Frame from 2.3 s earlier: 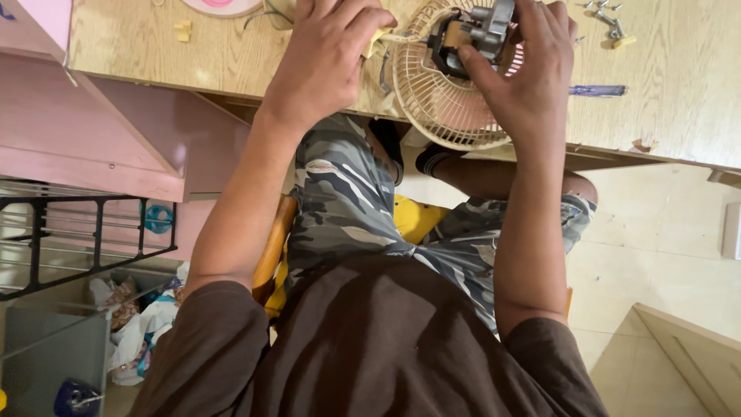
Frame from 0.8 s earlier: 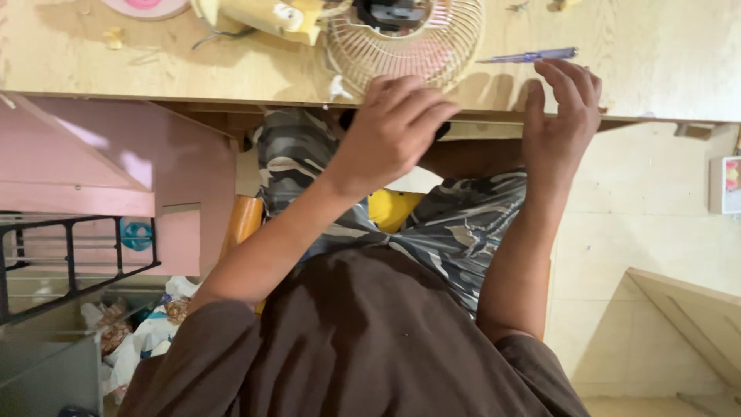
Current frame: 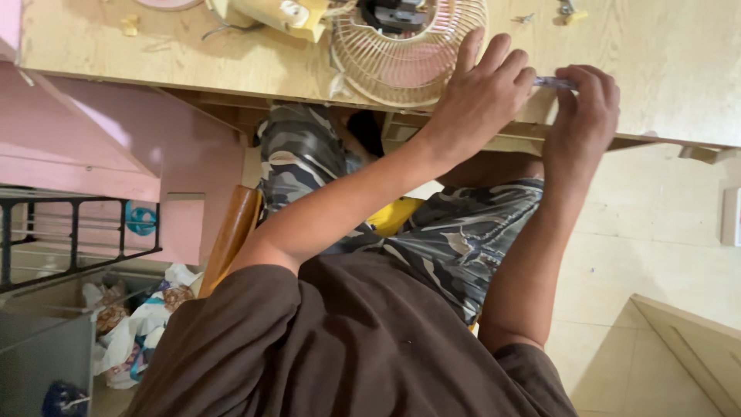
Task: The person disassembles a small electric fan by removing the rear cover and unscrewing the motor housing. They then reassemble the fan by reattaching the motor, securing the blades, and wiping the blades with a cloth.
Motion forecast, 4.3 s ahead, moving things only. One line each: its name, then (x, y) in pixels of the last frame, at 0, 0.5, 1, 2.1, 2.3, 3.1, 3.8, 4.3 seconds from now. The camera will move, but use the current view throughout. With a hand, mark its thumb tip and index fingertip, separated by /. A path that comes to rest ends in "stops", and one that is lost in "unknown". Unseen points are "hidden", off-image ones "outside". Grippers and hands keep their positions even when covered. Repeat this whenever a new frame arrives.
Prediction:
purple screwdriver: (544, 81) (429, 74) (409, 64) (382, 56) (383, 57) (372, 75) stops
white plastic gear with metal link: (338, 86) (338, 86) (338, 86) (308, 49) (306, 50) (301, 67) (284, 61) (284, 61)
left hand: (520, 85)/(525, 71) (292, 85)/(299, 48) (324, 62)/(341, 70) (323, 36)/(319, 31) (324, 35)/(319, 33) (333, 60)/(326, 57) (308, 75)/(309, 52) (309, 37)/outside
right hand: (564, 88)/(560, 78) (454, 93)/(460, 71) (438, 85)/(441, 66) (415, 76)/(417, 61) (414, 77)/(416, 61) (400, 104)/(404, 82) (397, 100)/(397, 81) (400, 93)/(397, 77)

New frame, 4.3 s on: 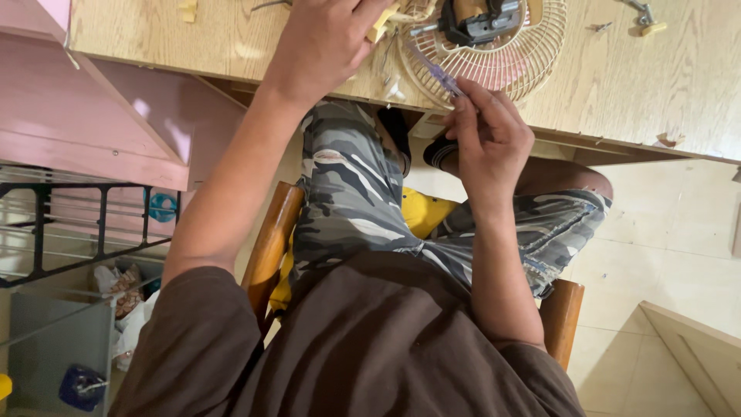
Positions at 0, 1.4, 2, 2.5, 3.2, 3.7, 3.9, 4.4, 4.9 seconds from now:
cream fan stand: (347, 6) outside outside outside outside stops
purple screwdriver: (438, 73) (492, 34) (489, 39) (485, 53) (460, 52) (460, 51) (461, 52) (467, 47) (469, 54)
white plastic gear with metal link: (394, 88) (394, 88) (394, 88) (394, 88) (394, 88) (385, 67) hidden hidden hidden
left hand: (365, 33)/outside (401, 34)/outside (400, 38)/(411, 4) (384, 24)/(405, 2) (391, 50)/(364, 60) (397, 46)/(391, 34) (398, 46)/(400, 38) (402, 52)/(399, 45) (404, 59)/(401, 49)
right hand: (460, 98)/(459, 81) (531, 27)/(537, 28) (531, 39)/(522, 33) (501, 53)/(509, 35) (476, 61)/(479, 47) (475, 58)/(480, 39) (478, 56)/(482, 49) (484, 56)/(492, 35) (479, 66)/(499, 47)

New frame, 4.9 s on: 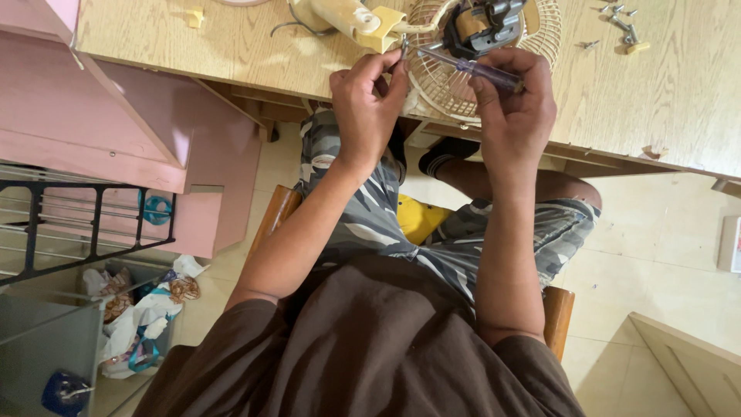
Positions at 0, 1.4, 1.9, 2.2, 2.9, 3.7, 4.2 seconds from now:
left hand: (406, 69)/(403, 60) (407, 73)/(403, 58) (411, 56)/(401, 65) stops
right hand: (478, 78)/(497, 61) (498, 82)/(502, 67) (490, 87)/(494, 74) (493, 81)/(504, 62) (491, 83)/(505, 69) (501, 77)/(509, 59) (497, 82)/(525, 61)

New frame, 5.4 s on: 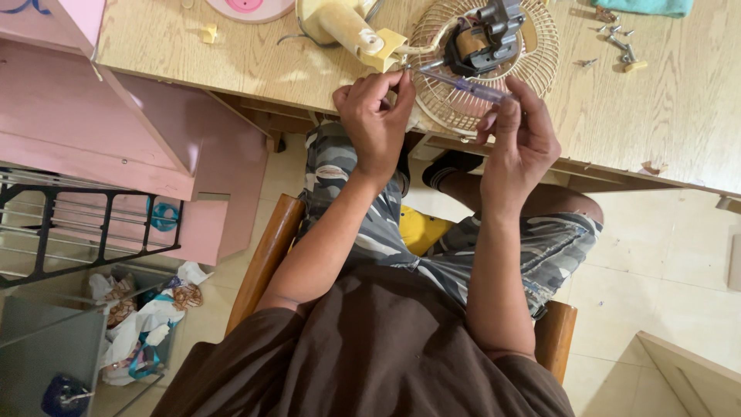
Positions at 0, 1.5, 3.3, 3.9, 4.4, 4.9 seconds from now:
purple screwdriver: (465, 86) (464, 89) (686, 58) outside outside outside
white plastic gear with metal link: (389, 100) (387, 100) (492, 17) hidden hidden hidden
left hand: (413, 79)/(409, 87) (414, 80)/(409, 86) outside outside outside unknown
right hand: (506, 102)/(504, 82) (495, 112)/(506, 100) (679, 96)/(695, 90) (660, 42)/(676, 34) (626, 43)/(642, 29) (611, 43)/(623, 25)

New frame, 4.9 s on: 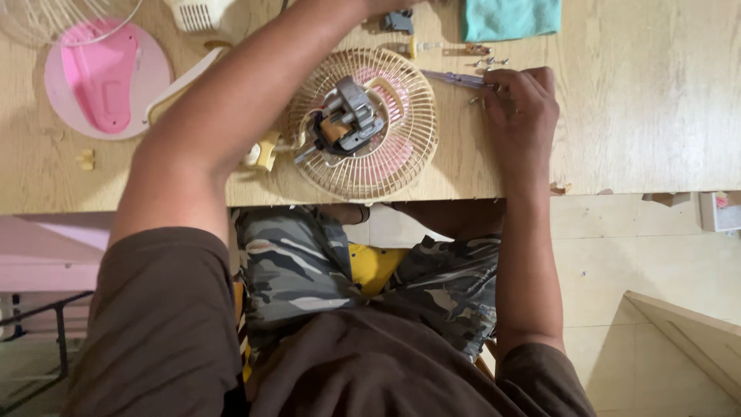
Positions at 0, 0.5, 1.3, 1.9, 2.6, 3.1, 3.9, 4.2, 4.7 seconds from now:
fan head with motor, cream grille and pink blades: (361, 123) (361, 123) (379, 113) (392, 127) (344, 162) (367, 137) (344, 137) (345, 143) (334, 143)
purple screwdriver: (461, 79) (449, 87) (448, 112) stops
right hand: (485, 93)/(488, 79) (487, 97)/(480, 84) (436, 178)/(451, 149) (426, 219)/(442, 205) (353, 275)/(344, 282) (384, 241)/(370, 235) (342, 254)/(330, 243) (486, 181)/(480, 169) (552, 23)/(576, 6)

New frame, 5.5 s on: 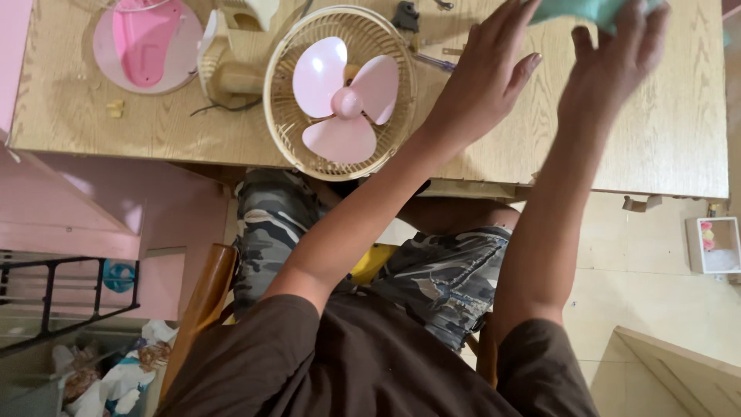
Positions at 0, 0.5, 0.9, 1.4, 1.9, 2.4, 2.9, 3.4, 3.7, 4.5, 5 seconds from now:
fan head with motor, cream grille and pink blades: (342, 95) (342, 95) (342, 95) (334, 108) (346, 105) stops
teal cloth: (585, 10) (437, 147) (363, 133) (273, 161) (388, 147) (367, 152) (366, 85) (341, 122) (361, 81) (400, 119) (390, 152)
left hand: (539, 53)/outside (420, 192)/(428, 151) (243, 140)/(237, 112) (256, 127)/(261, 79) (296, 121)/(268, 71) (291, 116)/(270, 70) (310, 123)/(323, 109) (298, 117)/(293, 106) (302, 125)/(313, 114) (309, 130)/(313, 115) (316, 147)/(308, 113)
right hand: (633, 9)/outside (434, 189)/(475, 143) (387, 154)/(391, 134) (300, 197)/(281, 156) (408, 167)/(412, 146) (386, 161)/(365, 147) (360, 123)/(351, 80) (345, 150)/(325, 133) (364, 106)/(356, 66) (395, 151)/(377, 122) (416, 175)/(412, 142)

